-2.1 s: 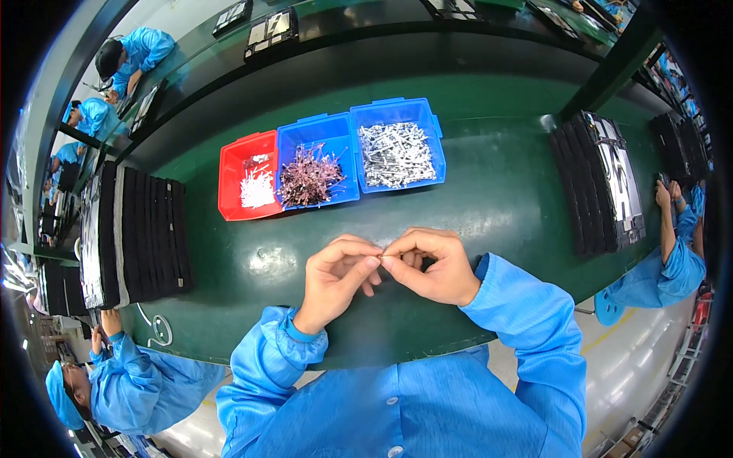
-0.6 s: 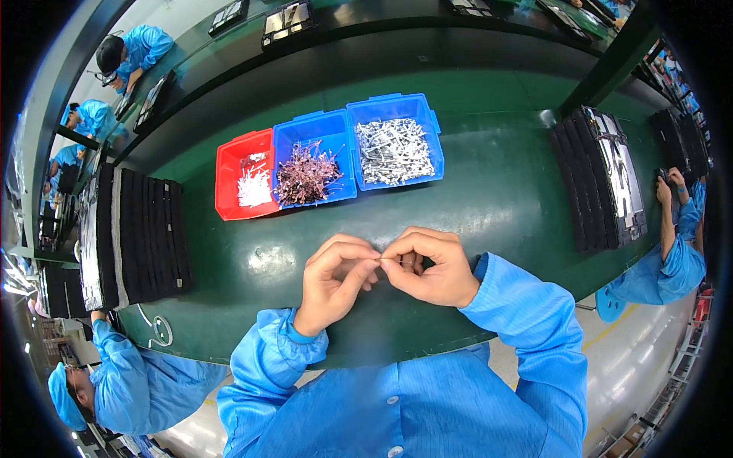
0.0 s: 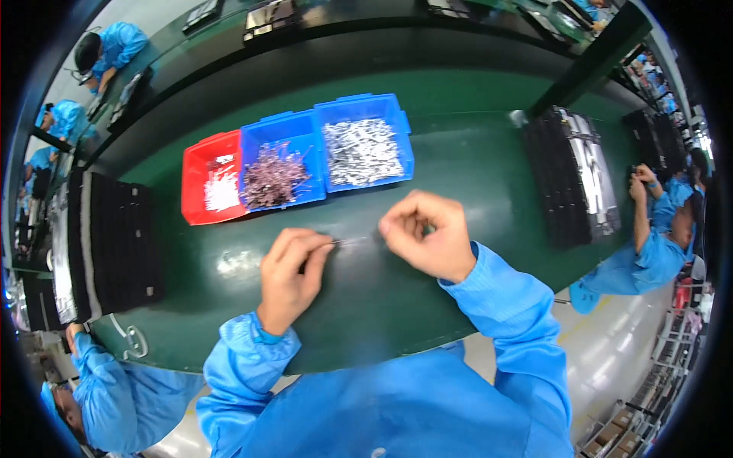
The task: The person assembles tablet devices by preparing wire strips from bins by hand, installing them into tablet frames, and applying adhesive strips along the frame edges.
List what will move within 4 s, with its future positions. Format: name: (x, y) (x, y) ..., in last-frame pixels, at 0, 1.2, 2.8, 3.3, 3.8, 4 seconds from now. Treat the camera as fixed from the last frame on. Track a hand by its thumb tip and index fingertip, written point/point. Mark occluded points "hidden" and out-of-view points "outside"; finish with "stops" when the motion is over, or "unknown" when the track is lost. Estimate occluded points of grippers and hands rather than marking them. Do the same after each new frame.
right hand: (389, 220)/(394, 218) (457, 126)/(456, 115) stops

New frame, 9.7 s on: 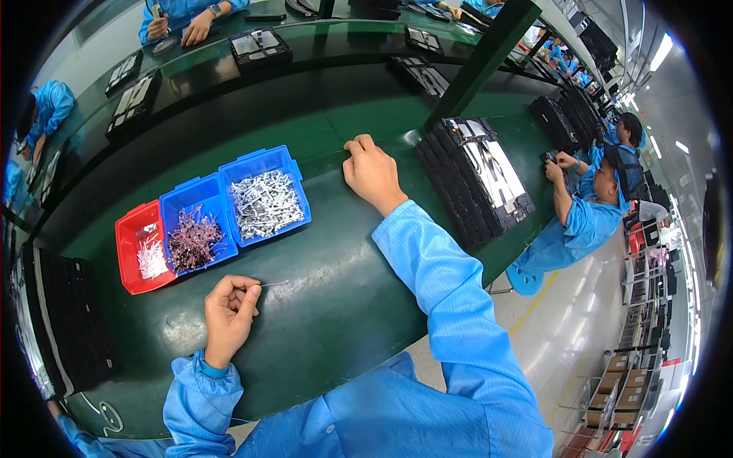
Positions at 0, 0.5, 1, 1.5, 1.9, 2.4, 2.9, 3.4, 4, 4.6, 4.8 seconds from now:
thin pink wire strip: (271, 284) (272, 283) (272, 283) (275, 284) (280, 283) (281, 280) (279, 281) (342, 293) (314, 347) (270, 345) (268, 343)
open black tablet frame: (420, 77) (420, 77) (420, 77) (420, 77) (420, 77) (368, 92) (371, 253) (356, 301) (307, 336) stops
left hand: (257, 288)/(255, 287) (257, 288)/(255, 287) (257, 288)/(255, 287) (261, 287)/(258, 286) (265, 288)/(262, 287) (265, 285)/(262, 285) (263, 285)/(261, 285) (328, 302)/(326, 296) (302, 351)/(299, 348) (267, 348)/(260, 343) (264, 348)/(256, 339)
right hand: (354, 158)/(350, 149) (354, 159)/(350, 149) (352, 159)/(350, 150) (363, 147)/(365, 129) (389, 107)/(397, 111) (376, 125)/(369, 126) (405, 338)/(381, 336) (400, 265)/(400, 232) (321, 295)/(327, 254) (281, 348)/(276, 341) (282, 345)/(276, 339)

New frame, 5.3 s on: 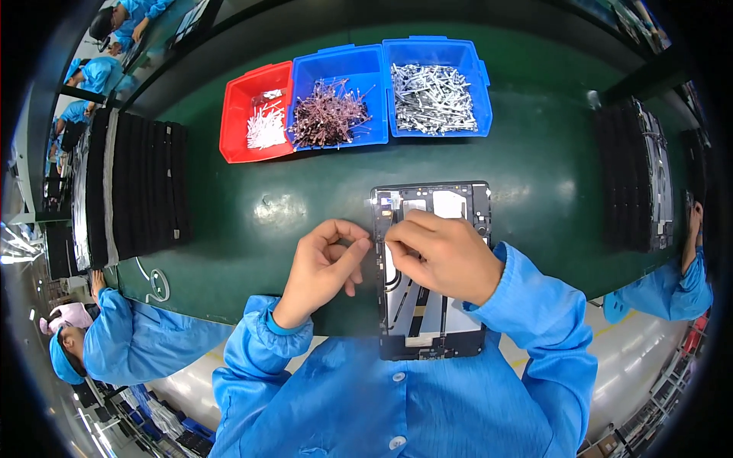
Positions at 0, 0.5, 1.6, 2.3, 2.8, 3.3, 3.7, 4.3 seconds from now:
left hand: (365, 243)/(363, 238) (366, 243)/(363, 240) (367, 242)/(362, 241) (367, 243)/(361, 243) (365, 245)/(360, 243) (370, 243)/(363, 239) (382, 240)/(372, 230) (381, 223)/(372, 223)
right hand: (399, 249)/(394, 241) (394, 251)/(392, 243) (391, 249)/(393, 243) (391, 250)/(396, 245) (390, 250)/(396, 244) (407, 248)/(412, 243) (428, 173)/(432, 168) (441, 103)/(443, 100)

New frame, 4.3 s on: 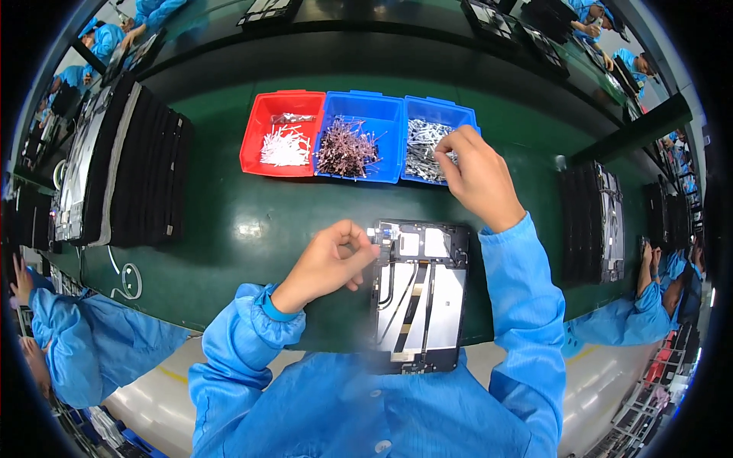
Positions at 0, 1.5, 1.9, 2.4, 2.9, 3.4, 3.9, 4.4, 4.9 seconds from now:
open black tablet frame: (419, 295) (419, 295) (416, 300) (427, 223) (410, 240) (421, 243) (427, 247) (430, 249) (433, 253)
small white strip: hidden (439, 256) (438, 279) (527, 283) (468, 308) (475, 313) stops
left hand: (377, 249)/(367, 250) (337, 268)/(329, 237) (394, 307)/(392, 279) (417, 278)/(422, 260) (411, 282)/(414, 251) (410, 282)/(416, 242) (412, 279)/(420, 243) (411, 277)/(419, 244) (416, 280)/(429, 244)
right hand: (441, 156)/(443, 154) (442, 255)/(445, 255) (438, 284)/(444, 283) (527, 283)/(532, 273) (475, 303)/(478, 303) (480, 312)/(485, 310) (477, 312)/(483, 315) stops

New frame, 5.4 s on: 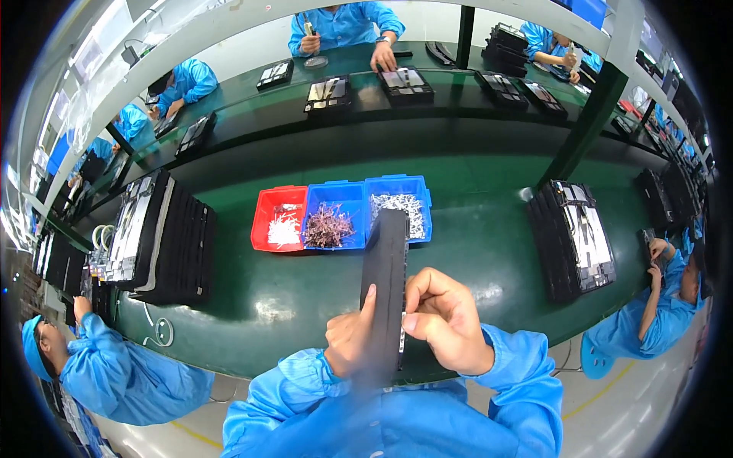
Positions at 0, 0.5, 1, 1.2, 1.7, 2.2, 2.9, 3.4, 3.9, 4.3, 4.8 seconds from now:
open black tablet frame: (385, 293) (389, 299) (357, 288) (391, 325) (369, 339) (367, 337) (427, 326) (492, 309) (596, 231) stops
left hand: (385, 318)/(375, 287) (380, 329)/(381, 293) (362, 324)/(360, 295) (367, 325)/(380, 297) (364, 307)/(366, 297) (359, 305)/(376, 293) (366, 388)/(369, 340) (380, 338)/(381, 308) (368, 295)/(366, 293) stops
right hand: (404, 319)/(408, 308) (410, 352)/(418, 305) (467, 289)/(471, 248) (437, 322)/(417, 299) (390, 365)/(372, 356) (382, 363)/(363, 361) (458, 331)/(460, 309) (528, 298)/(529, 281) (612, 209)/(607, 209) (608, 207)/(605, 205) (606, 200)/(601, 202)

